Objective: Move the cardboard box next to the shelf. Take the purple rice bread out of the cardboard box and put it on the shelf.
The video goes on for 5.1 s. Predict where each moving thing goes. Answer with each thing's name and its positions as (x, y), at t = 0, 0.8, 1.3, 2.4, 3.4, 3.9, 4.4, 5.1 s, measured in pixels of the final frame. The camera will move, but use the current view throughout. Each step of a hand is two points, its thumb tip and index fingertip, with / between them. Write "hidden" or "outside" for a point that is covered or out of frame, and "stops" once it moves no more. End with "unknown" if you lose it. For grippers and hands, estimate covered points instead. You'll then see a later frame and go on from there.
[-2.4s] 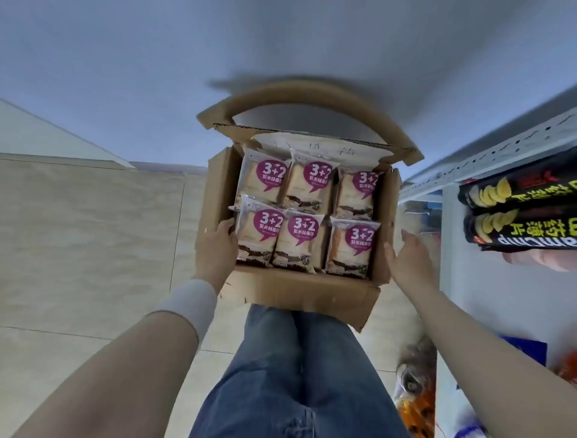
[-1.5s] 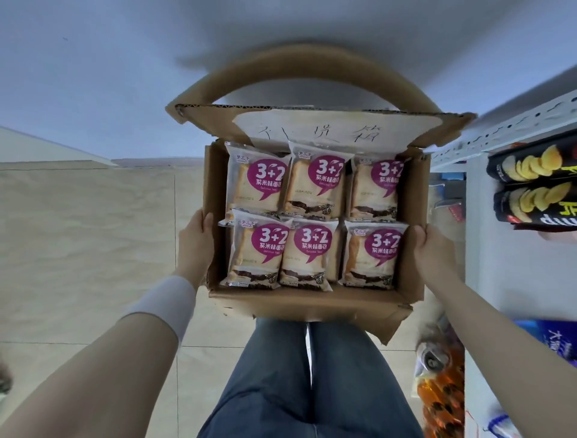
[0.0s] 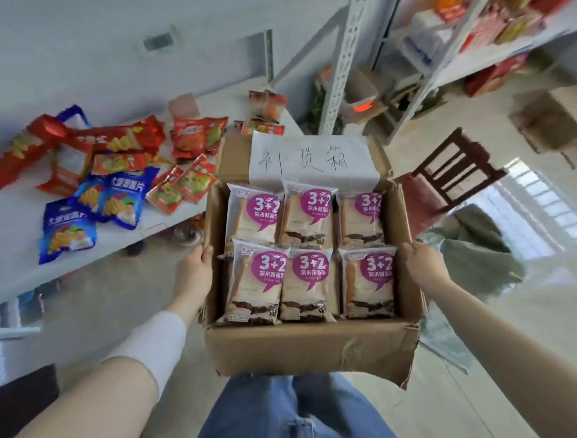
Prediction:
cardboard box with paper label: (311, 262) (436, 195) (430, 201) (421, 210) stops
purple rice bread pack: (253, 215) (253, 215) (253, 215) (428, 168) (433, 71) outside outside outside
purple rice bread pack: (307, 284) (307, 284) (307, 284) (416, 203) (475, 146) outside outside outside
left hand: (207, 246)/(208, 252) (403, 129)/(397, 136) (407, 149)/(402, 155) (437, 166)/(429, 157) (446, 59)/(437, 48) outside outside outside
right hand: (407, 243)/(406, 256) (517, 229)/(506, 238) (482, 235)/(474, 242) (403, 202)/(412, 218) (458, 169)/(463, 171) (357, 14)/(360, 5) outside outside

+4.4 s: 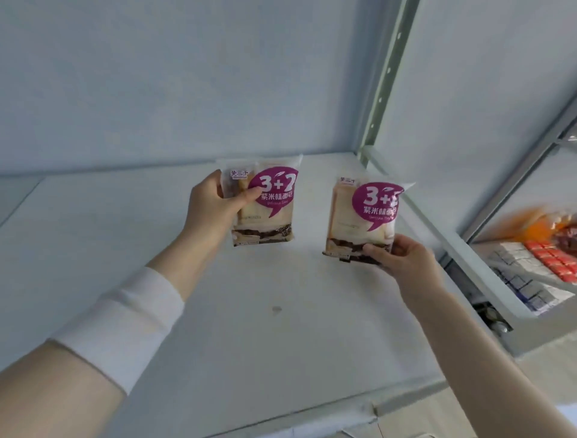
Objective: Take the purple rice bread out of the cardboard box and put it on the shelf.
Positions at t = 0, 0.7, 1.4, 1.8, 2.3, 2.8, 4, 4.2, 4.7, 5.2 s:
purple rice bread pack: (261, 200) (280, 134) (283, 129) stops
purple rice bread pack: (363, 220) (328, 133) (328, 122) stops
purple rice bread pack: outside outside outside outside outside outside outside outside (336, 296) (254, 195)
purple rice bread pack: outside outside outside outside outside outside outside outside outside (346, 268)
left hand: (261, 188)/(251, 178) (281, 123)/(273, 118) (290, 172)/(282, 138) (384, 324)/(399, 276) outside outside outside outside (376, 429)/(353, 418) (243, 217)/(227, 206)
right hand: (360, 249)/(366, 238) (328, 150)/(330, 143) (343, 182)/(353, 151) (472, 366)/(477, 308) outside outside outside outside outside (353, 309)/(351, 286)

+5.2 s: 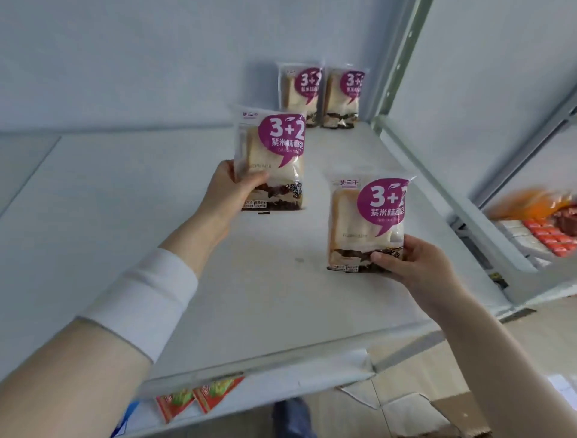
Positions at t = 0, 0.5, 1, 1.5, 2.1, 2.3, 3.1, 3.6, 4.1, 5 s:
purple rice bread pack: (271, 160) (304, 99) (296, 111) (297, 98) stops
purple rice bread pack: (368, 222) (358, 119) (347, 108) (347, 95) stops
purple rice bread pack: outside outside outside outside outside outside outside outside outside (315, 216)
purple rice bread pack: outside outside outside outside outside outside outside outside outside (447, 283)
left hand: (269, 173)/(252, 164) (304, 90)/(293, 93) (297, 105)/(283, 98) (299, 127)/(282, 103) outside outside outside outside outside (328, 205)/(320, 195)
right hand: (373, 258)/(369, 241) (361, 141)/(359, 136) (343, 130)/(351, 122) (355, 151)/(377, 121) outside outside outside outside outside (443, 322)/(451, 315)

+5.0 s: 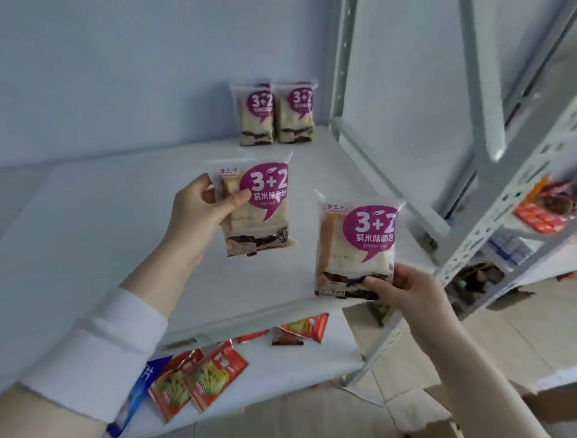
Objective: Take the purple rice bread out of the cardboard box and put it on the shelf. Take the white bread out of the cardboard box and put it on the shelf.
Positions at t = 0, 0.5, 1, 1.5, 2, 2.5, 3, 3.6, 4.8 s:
purple rice bread pack: (254, 206) (251, 132) (257, 125) stops
purple rice bread pack: (357, 247) (304, 131) (302, 124) (298, 121) stops
left hand: (250, 192)/(241, 184) (248, 124)/(241, 118) (255, 119)/(237, 112) (268, 176)/(264, 149) (465, 378)/(477, 353) outside outside outside outside
right hand: (361, 282)/(363, 274) (308, 151)/(309, 144) (304, 140)/(319, 130) (316, 176)/(320, 145) outside/(558, 393) outside outside outside outside

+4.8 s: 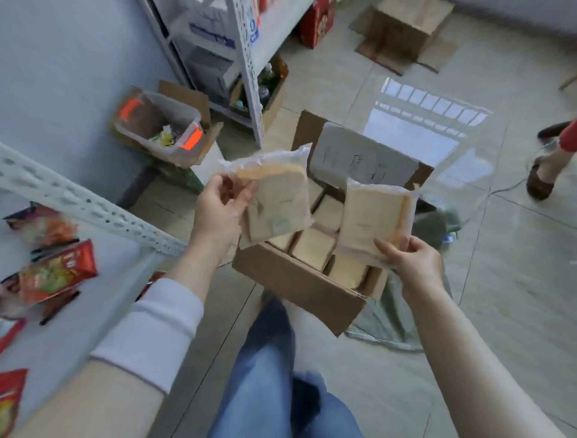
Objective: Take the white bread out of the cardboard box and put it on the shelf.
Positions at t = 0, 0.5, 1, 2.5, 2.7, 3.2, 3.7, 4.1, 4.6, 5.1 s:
white bread in clear wrapper: (376, 222) hidden hidden outside stops
white bread in clear wrapper: (314, 247) (314, 247) (314, 247) (314, 247) (314, 247) (314, 247) (314, 247) (316, 251) (320, 227) outside
white bread in clear wrapper: (349, 270) (349, 270) (349, 270) (349, 270) (349, 270) (349, 270) (349, 270) (344, 264) (364, 238) (39, 221)

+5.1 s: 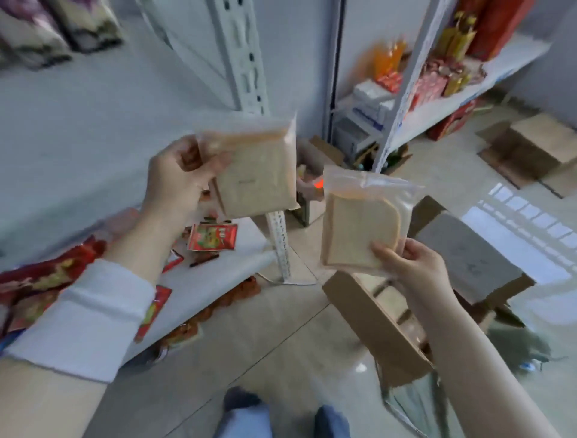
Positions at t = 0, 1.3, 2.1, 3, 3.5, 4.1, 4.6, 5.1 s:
white bread in clear wrapper: (252, 167) outside hidden hidden hidden hidden outside outside
white bread in clear wrapper: (365, 223) outside outside stops
white bread in clear wrapper: (371, 268) (371, 268) (371, 268) (371, 268) (377, 273) (390, 252) (157, 143) outside
white bread in clear wrapper: (392, 302) (392, 302) (392, 302) (392, 302) (390, 302) (433, 298) (305, 211) outside
left hand: (231, 156)/(222, 145) outside (189, 169)/(205, 140) (380, 265)/(383, 248) (377, 273)/(381, 248) (389, 248)/(383, 237) (142, 131)/(134, 116) outside
right hand: (371, 246)/(375, 242) outside/(2, 47) (254, 199)/(266, 159) (402, 311)/(419, 317) (385, 305)/(395, 316) (424, 310)/(432, 313) (309, 239)/(319, 228) outside

